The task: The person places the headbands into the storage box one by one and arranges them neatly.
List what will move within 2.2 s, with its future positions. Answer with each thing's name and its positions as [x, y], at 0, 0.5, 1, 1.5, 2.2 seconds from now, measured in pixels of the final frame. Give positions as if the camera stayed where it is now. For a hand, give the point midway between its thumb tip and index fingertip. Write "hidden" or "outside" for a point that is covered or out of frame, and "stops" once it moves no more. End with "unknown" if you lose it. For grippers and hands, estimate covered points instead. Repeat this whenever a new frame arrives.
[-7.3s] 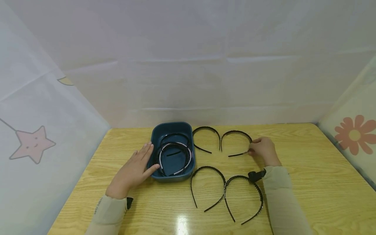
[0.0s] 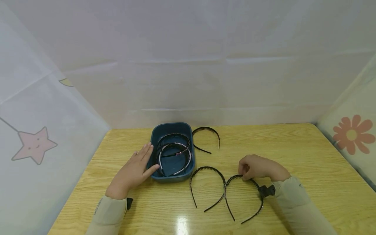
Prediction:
black toothed headband: [244, 196] [241, 187] [232, 175] [220, 161] hidden
right hand: [237, 178] [237, 168] [233, 159] [227, 149] unknown

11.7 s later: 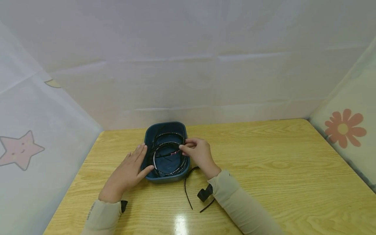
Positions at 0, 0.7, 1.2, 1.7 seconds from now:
right hand: [177, 144] [179, 145] [192, 152] [199, 165]

